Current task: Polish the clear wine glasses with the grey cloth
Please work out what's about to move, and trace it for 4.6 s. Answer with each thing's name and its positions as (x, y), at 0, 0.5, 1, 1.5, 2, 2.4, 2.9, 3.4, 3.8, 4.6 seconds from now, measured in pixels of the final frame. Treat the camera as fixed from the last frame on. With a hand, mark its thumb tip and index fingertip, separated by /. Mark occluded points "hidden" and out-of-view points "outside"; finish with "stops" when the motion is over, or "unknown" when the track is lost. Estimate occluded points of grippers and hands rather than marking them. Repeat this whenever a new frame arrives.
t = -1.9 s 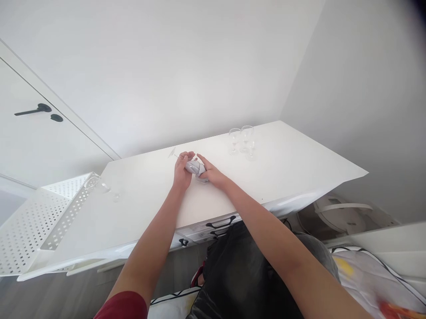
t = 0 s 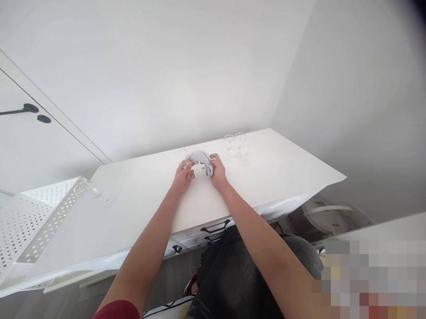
grey cloth: (202, 160) (199, 165) (202, 165) (207, 168) (210, 163) (204, 164) (205, 162) (207, 165) (206, 165) (201, 167)
clear wine glass: (187, 163) (183, 164) (184, 164) (201, 169) (208, 168) (204, 167) stops
left hand: (192, 162)/(191, 162) (192, 163)/(187, 164) (188, 160)/(189, 161) (199, 165)/(203, 170) (207, 174)/(206, 180) (203, 175)/(199, 179) (205, 175)/(200, 181) (207, 175)/(205, 182) (206, 174)/(201, 180) (204, 172)/(201, 176)
right hand: (211, 162)/(213, 159) (204, 161)/(205, 165) (210, 161)/(210, 156) (208, 159)/(208, 154) (217, 152)/(213, 151) (201, 163)/(209, 153) (205, 162)/(210, 156) (211, 159)/(211, 156) (200, 165)/(210, 154) (201, 164)/(206, 154)

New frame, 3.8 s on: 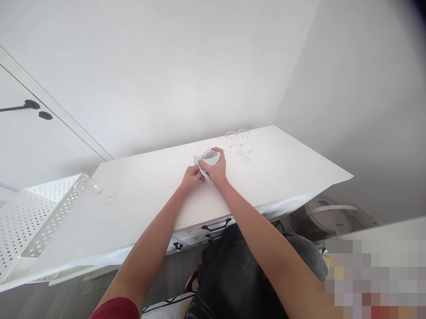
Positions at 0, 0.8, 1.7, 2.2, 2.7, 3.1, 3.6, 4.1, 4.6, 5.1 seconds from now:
grey cloth: (208, 162) (202, 164) (198, 180) (191, 178) (192, 178) (191, 180) (190, 184) (190, 184) (196, 174) (205, 171)
clear wine glass: (207, 165) (205, 164) (193, 168) (185, 167) (188, 166) (186, 164) (185, 166) (185, 167) (186, 165) (188, 163)
left hand: (207, 171)/(202, 178) (205, 169)/(202, 174) (188, 157)/(190, 154) (175, 154)/(180, 152) (185, 156)/(189, 154) (181, 156)/(187, 157) (176, 155)/(184, 156) (174, 153)/(184, 157) (179, 154)/(184, 157) (192, 160)/(185, 159)
right hand: (201, 162)/(212, 151) (202, 161)/(207, 151) (190, 172)/(192, 172) (189, 173)/(198, 170) (188, 173)/(191, 170) (188, 174)/(192, 172) (188, 176)/(190, 175) (189, 176)/(191, 174) (197, 161)/(202, 165) (207, 157)/(206, 161)

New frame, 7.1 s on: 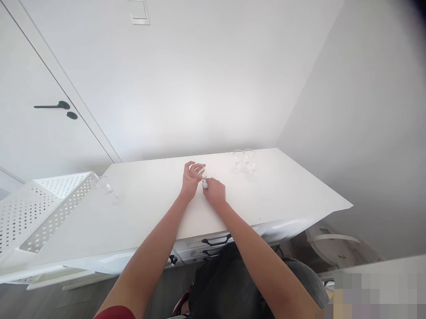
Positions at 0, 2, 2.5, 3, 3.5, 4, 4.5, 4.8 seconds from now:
grey cloth: (205, 184) (238, 191) (238, 190) (237, 190) (235, 190) (236, 192) (242, 189) (243, 191)
clear wine glass: (199, 172) (240, 165) stops
clear wine glass: (108, 189) (108, 189) (108, 189) (108, 189) (108, 189) (109, 188) (217, 179) (225, 183)
right hand: (207, 187)/(206, 189) (238, 187)/(239, 184) (237, 187)/(239, 185) (237, 189)/(238, 187) (235, 191)/(236, 191) (235, 190)/(236, 190) (258, 181)/(248, 177) (253, 183)/(244, 183)

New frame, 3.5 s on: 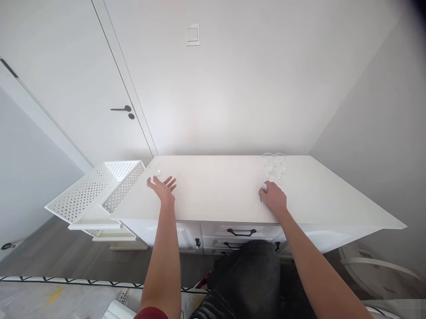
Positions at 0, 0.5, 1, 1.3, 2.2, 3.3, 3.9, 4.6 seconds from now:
grey cloth: (264, 189) (265, 190) (271, 187) (272, 189) (269, 185) (274, 190) (272, 192) (288, 191)
clear wine glass: (158, 171) (160, 171) (247, 175) (255, 180) (259, 178) (262, 180) (260, 181) (273, 180)
left hand: (155, 176)/(152, 178) (151, 174)/(159, 172) (251, 171)/(249, 169) (258, 175)/(257, 172) (266, 178)/(268, 177) (267, 183)/(261, 177) (264, 182)/(252, 180) (262, 172)/(260, 172)
right hand: (263, 189)/(264, 189) (263, 189)/(264, 189) (289, 181)/(278, 178) (285, 182)/(274, 183) (272, 191)/(276, 174) (280, 194)/(279, 179) (277, 195)/(275, 180) (294, 190)/(291, 185)

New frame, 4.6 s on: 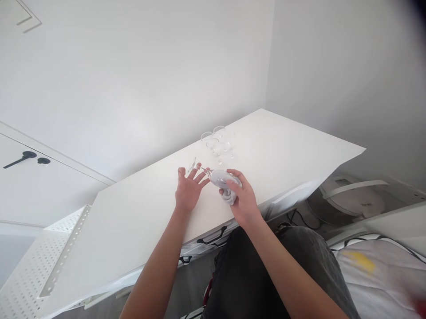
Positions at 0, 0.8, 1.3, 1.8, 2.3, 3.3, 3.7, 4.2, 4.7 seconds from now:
grey cloth: (226, 184) (250, 170) (234, 180) (229, 190) (234, 199) (231, 201) (222, 193) (217, 200) (214, 188)
clear wine glass: (210, 174) (216, 188) (225, 183) (222, 195) (225, 198) (224, 200) (221, 196) (217, 200) (217, 186)
left hand: (185, 177)/(192, 172) (213, 200)/(220, 198) (219, 192)/(228, 196) (221, 205)/(212, 212) (222, 212)/(213, 216) (223, 209)/(218, 216) (221, 209)/(217, 213) unknown
right hand: (229, 181)/(229, 173) (269, 166)/(273, 158) (247, 170)/(237, 170) (240, 190)/(223, 182) (227, 186)/(227, 189) (227, 201)/(231, 190) (216, 192)/(218, 182) (229, 195)/(214, 182) (209, 192)/(218, 175)

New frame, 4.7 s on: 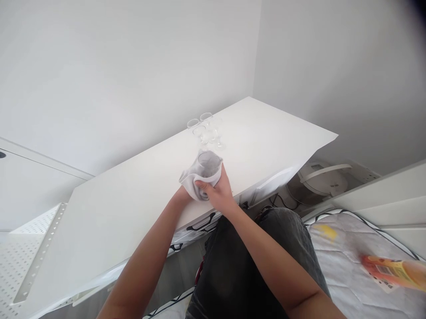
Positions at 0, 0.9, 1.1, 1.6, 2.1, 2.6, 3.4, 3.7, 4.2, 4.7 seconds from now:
grey cloth: (202, 175) (198, 201) (192, 201) (191, 192) (193, 190) (243, 161) (214, 189) (237, 173) (259, 168) (248, 171)
clear wine glass: (205, 174) (190, 178) (187, 177) (187, 175) (186, 175) (184, 168) (193, 174) (216, 159) (241, 150) (231, 153)
left hand: (196, 168)/(202, 176) (177, 167)/(194, 169) (176, 169)/(192, 169) (175, 170)/(190, 167) (172, 173)/(187, 168) (160, 165)/(174, 159) (186, 169)/(194, 164) (179, 173)/(188, 158) (195, 181)/(186, 164) (199, 182)/(188, 168)
right hand: (196, 179)/(206, 163) (189, 187)/(188, 189) (187, 191)/(190, 190) (192, 190)/(194, 187) (195, 192)/(196, 188) (240, 157)/(240, 156) (205, 180)/(212, 183) (229, 161)/(237, 168) (251, 154)/(261, 163) (242, 156)/(252, 164)

